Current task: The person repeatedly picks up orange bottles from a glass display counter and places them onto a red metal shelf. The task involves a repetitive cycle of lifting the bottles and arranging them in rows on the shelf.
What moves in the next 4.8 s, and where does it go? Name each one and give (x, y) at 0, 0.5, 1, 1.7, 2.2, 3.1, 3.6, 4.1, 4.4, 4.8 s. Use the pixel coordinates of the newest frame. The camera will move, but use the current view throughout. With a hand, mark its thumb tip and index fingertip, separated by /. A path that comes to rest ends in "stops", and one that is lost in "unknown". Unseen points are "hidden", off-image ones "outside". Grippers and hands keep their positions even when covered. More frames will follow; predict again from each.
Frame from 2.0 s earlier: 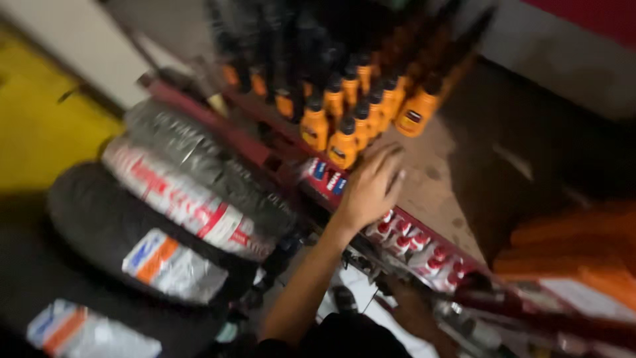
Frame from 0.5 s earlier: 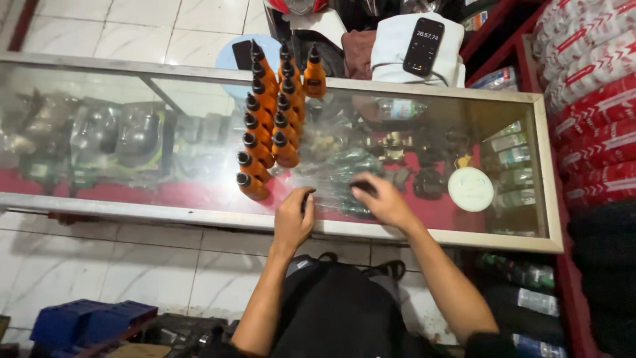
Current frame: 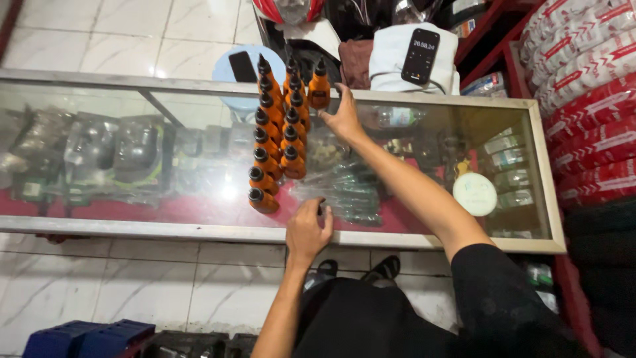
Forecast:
orange bottle with black cap: (319, 88) (341, 117) (472, 273) outside outside outside outside outside stops
left hand: (327, 206)/(322, 197) (323, 204)/(319, 196) (393, 216)/(395, 210) outside/(606, 348) outside outside outside outside outside outside
right hand: (319, 113)/(336, 84) (331, 131)/(338, 114) (451, 283)/(454, 270) outside/(575, 355) outside outside outside outside outside outside

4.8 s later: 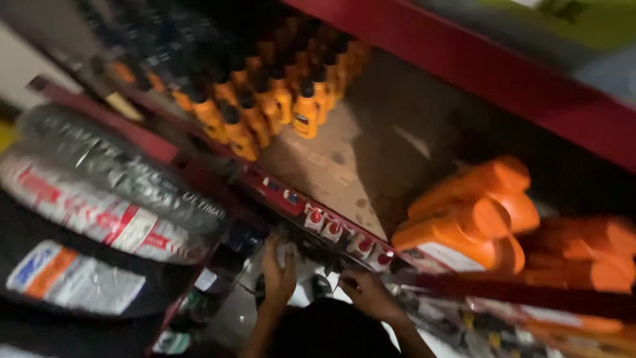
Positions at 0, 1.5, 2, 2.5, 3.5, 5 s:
orange bottle with black cap: outside outside outside outside outside (313, 128)
left hand: (289, 248)/(281, 232) outside outside outside outside (306, 139)/(288, 96)
right hand: (339, 285)/(340, 279) outside outside outside outside (317, 153)/(327, 127)

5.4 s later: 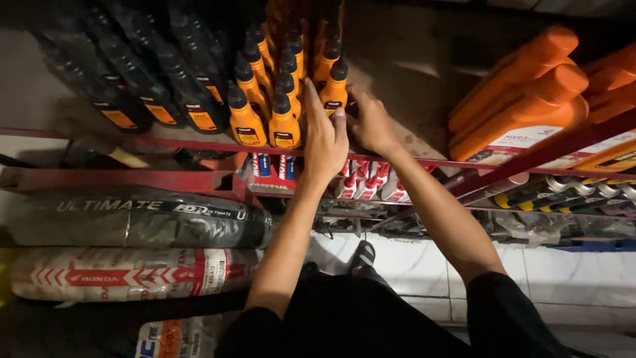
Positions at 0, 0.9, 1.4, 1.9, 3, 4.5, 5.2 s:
orange bottle with black cap: outside outside outside outside outside outside (427, 346)
left hand: (340, 110)/(308, 82) (347, 117)/(309, 84) (351, 191)/(322, 172) (400, 273)/(386, 264) outside outside outside
right hand: (343, 115)/(345, 87) (378, 215)/(379, 198) (404, 223)/(395, 214) (386, 239)/(375, 236) outside outside (427, 330)/(405, 331)

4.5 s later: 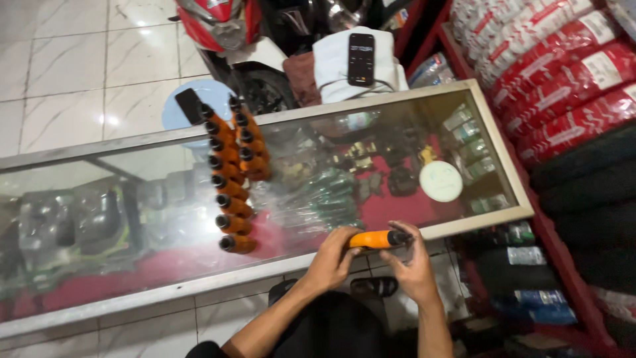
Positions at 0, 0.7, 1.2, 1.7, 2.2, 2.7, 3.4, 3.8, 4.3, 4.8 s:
orange bottle with black cap: (376, 240) (566, 308) outside outside outside outside outside stops
left hand: (359, 251)/(360, 232) (556, 311)/(570, 299) outside outside outside outside outside (629, 346)/outside (575, 287)/(588, 265) (406, 246)/(409, 231)
right hand: (384, 253)/(394, 227) (545, 316)/(563, 309) outside outside outside outside outside outside (592, 285)/(580, 278) (450, 246)/(442, 240)

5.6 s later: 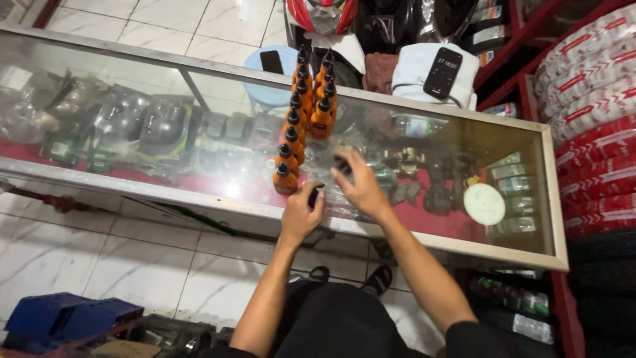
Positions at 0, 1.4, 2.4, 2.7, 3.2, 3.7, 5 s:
orange bottle with black cap: (321, 120) (406, 232) outside outside outside outside outside
left hand: (322, 192)/(321, 183) (339, 200)/(341, 193) outside outside outside outside outside
right hand: (334, 171)/(338, 153) (397, 240)/(401, 231) outside outside outside outside outside

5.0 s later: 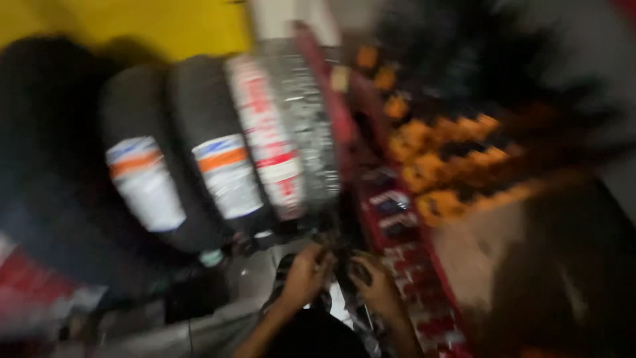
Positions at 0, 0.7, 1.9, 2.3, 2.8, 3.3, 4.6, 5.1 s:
orange bottle with black cap: outside outside outside outside outside outside (450, 333) (532, 289)
left hand: (329, 258)/(328, 250) outside outside outside outside outside (409, 330)/(417, 306) (468, 250)/(511, 233)
right hand: (357, 271)/(355, 259) (288, 308)/(288, 306) outside outside outside outside (406, 332)/(414, 320) (509, 294)/(535, 304)

